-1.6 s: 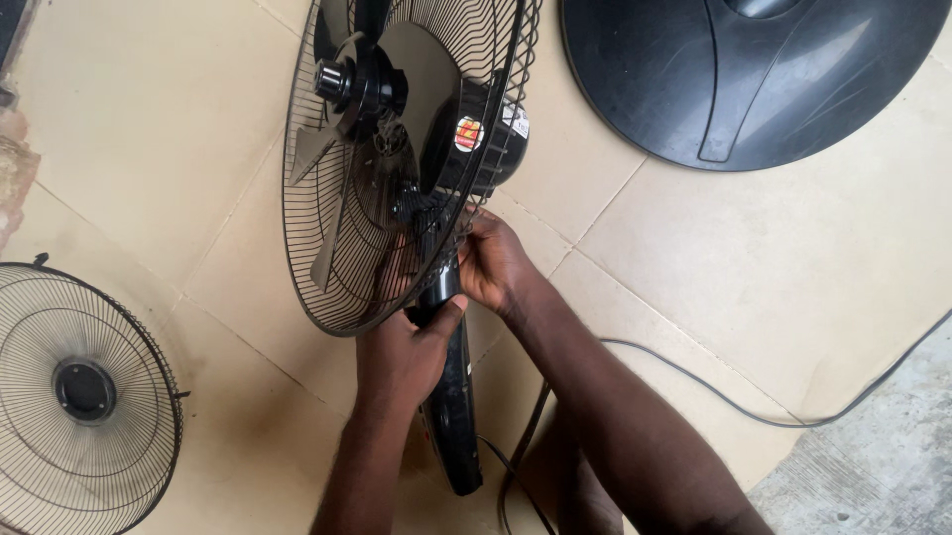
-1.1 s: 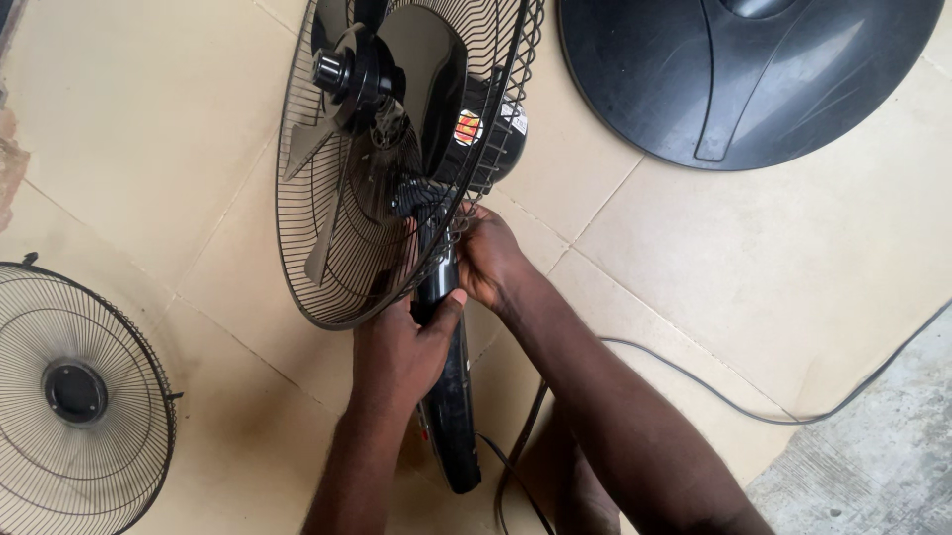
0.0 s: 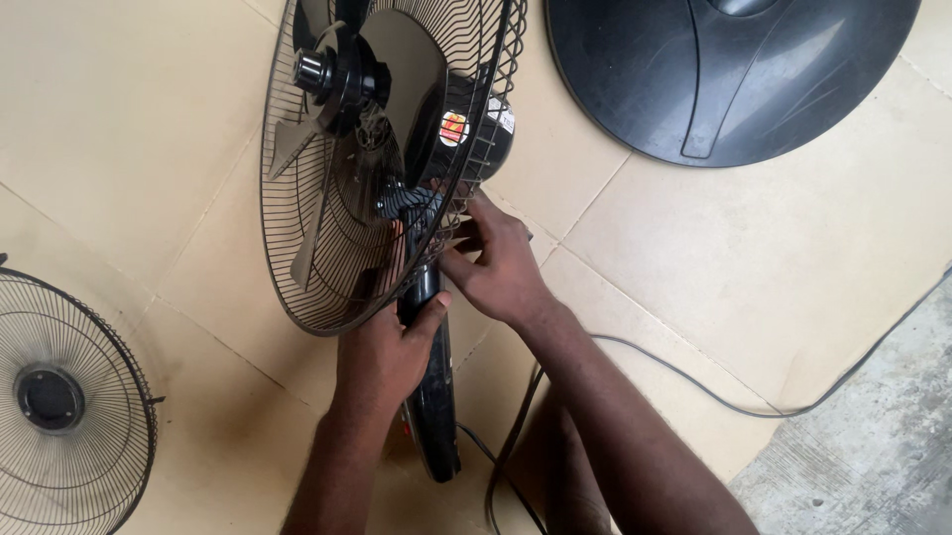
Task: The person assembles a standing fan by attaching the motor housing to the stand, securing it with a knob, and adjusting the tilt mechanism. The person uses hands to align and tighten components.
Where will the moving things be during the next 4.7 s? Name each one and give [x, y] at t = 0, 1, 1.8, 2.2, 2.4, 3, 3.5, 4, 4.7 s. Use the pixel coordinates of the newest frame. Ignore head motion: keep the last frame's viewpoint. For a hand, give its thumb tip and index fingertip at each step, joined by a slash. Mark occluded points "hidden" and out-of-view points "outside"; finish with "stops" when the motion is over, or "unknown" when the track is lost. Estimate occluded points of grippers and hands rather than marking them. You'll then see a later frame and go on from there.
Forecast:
black fan head with grille and control column: [415, 201] [410, 198] [407, 190] [408, 189] [410, 182] [419, 177] [428, 186] [429, 180] [411, 179]
black knob with metal bolt: hidden [515, 233] [515, 233] [509, 239] [512, 248] [489, 241] [476, 222] [540, 134] [533, 112]
left hand: [449, 300]/[417, 257] [439, 288]/[425, 267] [434, 279]/[420, 255] [435, 278]/[413, 243] [430, 280]/[412, 251] [438, 276]/[410, 234] [452, 283]/[427, 212] [451, 279]/[423, 218] [435, 279]/[402, 208]
right hand: [438, 251]/[440, 193] [424, 243]/[435, 181] [525, 217]/[526, 198] [515, 255]/[520, 222] [518, 255]/[517, 229] [499, 234]/[501, 227] [481, 226]/[469, 213] [536, 143]/[528, 124] [528, 125]/[508, 99]

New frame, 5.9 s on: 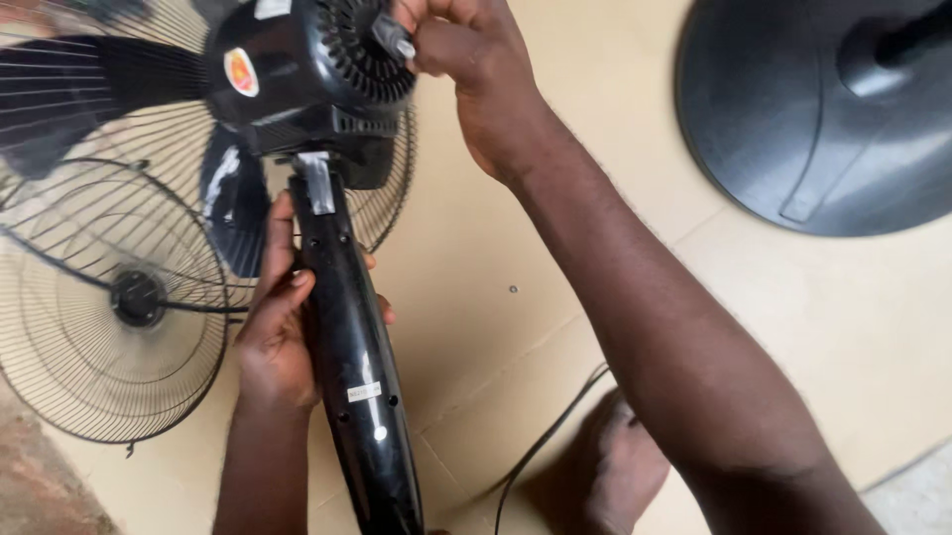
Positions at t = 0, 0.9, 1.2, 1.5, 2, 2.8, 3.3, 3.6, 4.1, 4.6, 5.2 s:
black fan head with grille and control column: [305, 156] [473, 198] [496, 201] [486, 191] [489, 208] [475, 193] stops
black knob with metal bolt: [396, 39] [473, 112] [520, 112] [577, 185] [527, 232] [500, 227] [500, 221] stops
left hand: [301, 282]/[288, 192] [416, 316]/[452, 250] [427, 316]/[482, 283] [425, 314]/[476, 266] [446, 312]/[484, 270] [435, 302]/[476, 284] [438, 305]/[455, 242] [445, 301]/[455, 230] [444, 298]/[467, 238] stops
right hand: [426, 62]/[421, 60] [489, 115]/[494, 121] [540, 119]/[540, 120] [577, 208]/[591, 193] [538, 239]/[548, 225] [499, 249]/[517, 257] [505, 228]/[506, 235] [494, 229]/[500, 238] [490, 239]/[500, 221] [492, 236]/[502, 211] [490, 235]/[488, 228]

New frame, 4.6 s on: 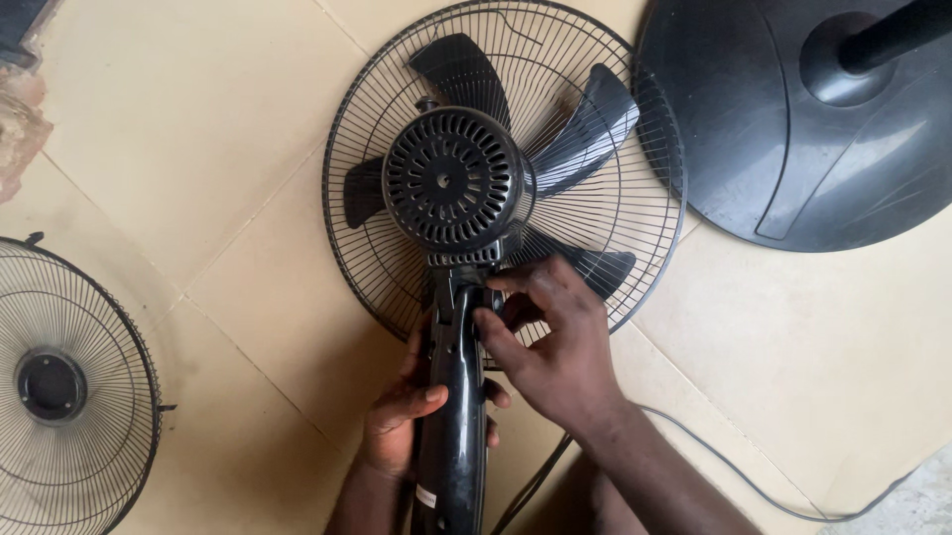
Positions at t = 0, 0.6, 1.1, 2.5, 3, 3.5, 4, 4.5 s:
left hand: [437, 391]/[452, 308] [438, 391]/[451, 312] [439, 393]/[445, 298] [435, 389]/[444, 304] [433, 391]/[441, 299] stops
right hand: [486, 317]/[494, 288] [483, 316]/[481, 308] [501, 299]/[513, 305] [487, 324]/[473, 282] [494, 291]/[505, 313] [494, 323]/[484, 290] [501, 320]/[515, 326] [493, 337]/[479, 296]

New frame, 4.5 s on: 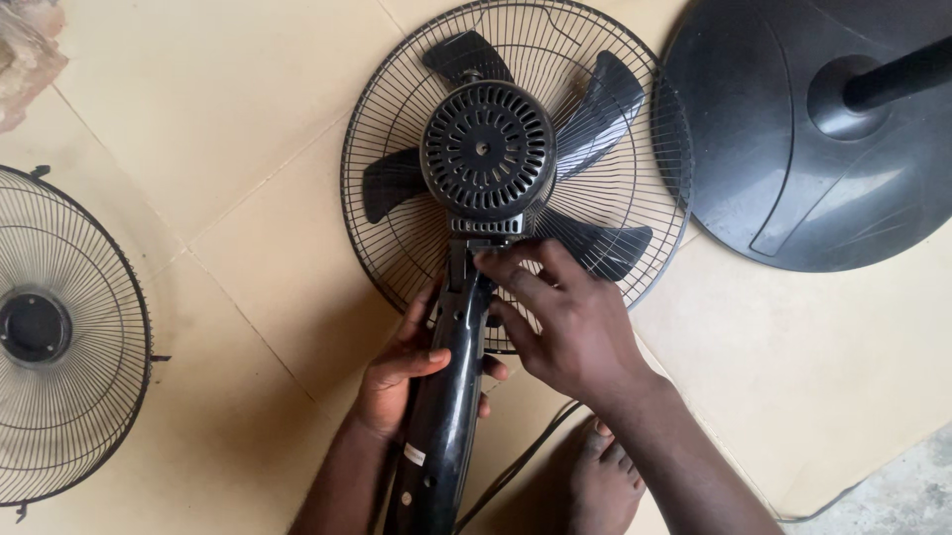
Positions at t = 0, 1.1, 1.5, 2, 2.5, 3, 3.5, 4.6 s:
right hand: [502, 312]/[493, 272] [513, 273]/[529, 284] [495, 285]/[493, 258] [503, 294]/[493, 265] [513, 274]/[496, 264] [504, 268]/[491, 261] [501, 273]/[488, 261] [503, 285]/[504, 281]

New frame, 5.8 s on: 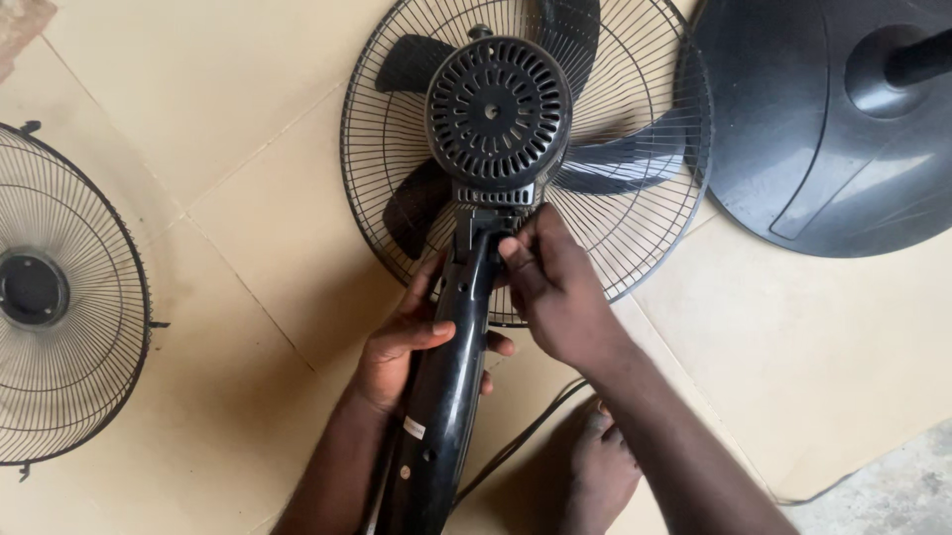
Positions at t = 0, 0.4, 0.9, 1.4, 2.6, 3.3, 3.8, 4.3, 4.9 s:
right hand: [507, 242]/[517, 257] [513, 254]/[511, 253] [502, 254]/[516, 248] [502, 236]/[520, 241] [497, 264]/[501, 236] [502, 245]/[491, 226] [494, 268]/[491, 233] [507, 255]/[502, 215] [489, 262]/[502, 228]

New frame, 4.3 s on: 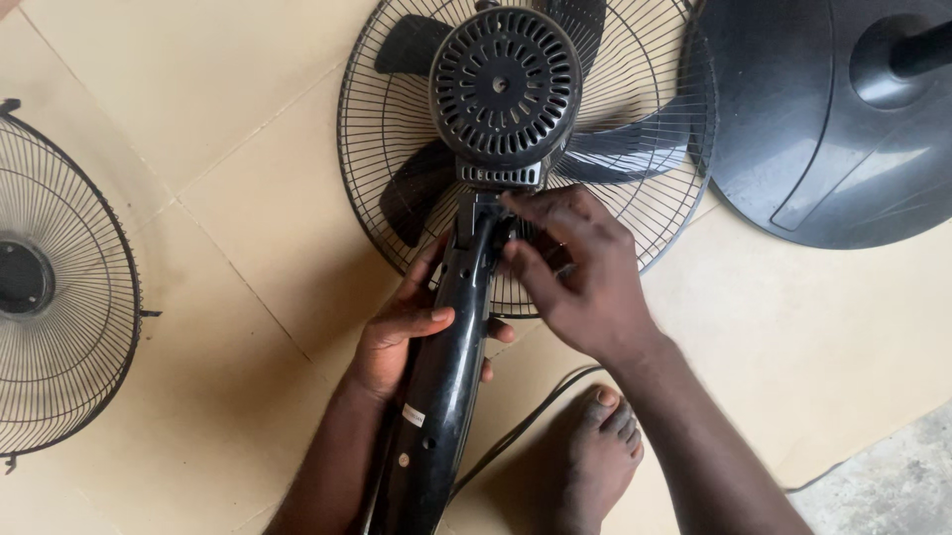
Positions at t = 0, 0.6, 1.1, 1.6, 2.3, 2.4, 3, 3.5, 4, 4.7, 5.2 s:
right hand: [515, 245]/[510, 204] [498, 252]/[511, 218] [522, 213]/[515, 225] [498, 242]/[496, 215] [508, 264]/[515, 223] [501, 262]/[511, 219] [497, 245]/[491, 220] [498, 255]/[500, 222] [524, 235]/[502, 228] [526, 236]/[509, 229] [519, 241]/[504, 207]

